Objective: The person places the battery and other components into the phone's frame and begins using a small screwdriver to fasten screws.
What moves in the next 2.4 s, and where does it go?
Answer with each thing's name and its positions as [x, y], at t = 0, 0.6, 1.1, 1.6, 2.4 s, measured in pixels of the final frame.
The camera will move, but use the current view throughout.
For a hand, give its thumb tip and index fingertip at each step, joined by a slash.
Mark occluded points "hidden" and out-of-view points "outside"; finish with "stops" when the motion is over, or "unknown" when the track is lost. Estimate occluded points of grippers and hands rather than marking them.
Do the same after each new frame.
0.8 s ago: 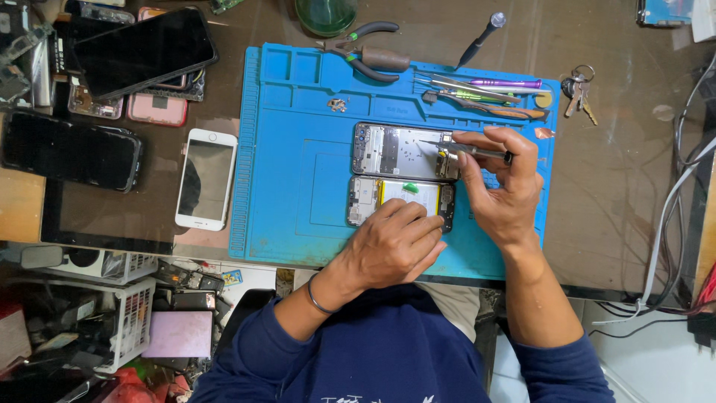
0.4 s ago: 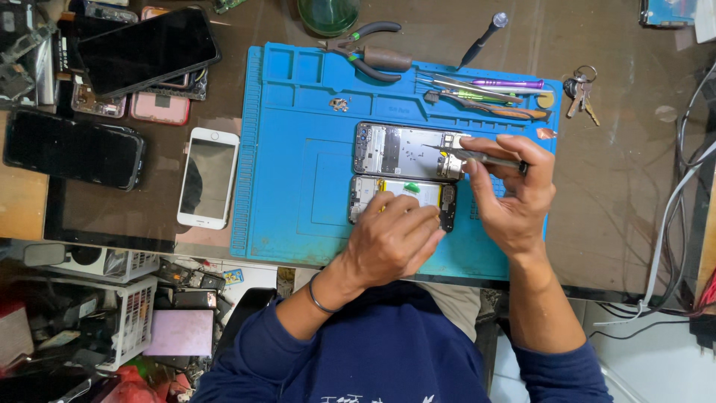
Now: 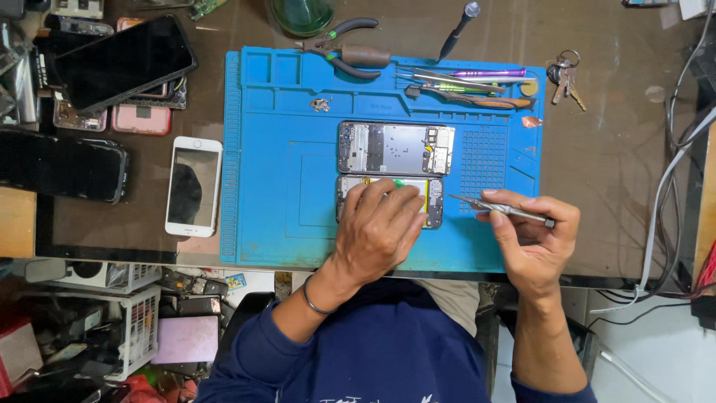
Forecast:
small silver precision screwdriver: [506, 210] [500, 220] [497, 223] [494, 228] [492, 214]
left hand: [425, 211]/[421, 199] [440, 203]/[432, 198] [437, 202]/[433, 203] [438, 208]/[431, 211] [439, 223]/[435, 208]
right hand: [495, 215]/[525, 207] [492, 226]/[527, 222] [488, 229]/[521, 226] [479, 233]/[510, 228] [480, 215]/[505, 204]

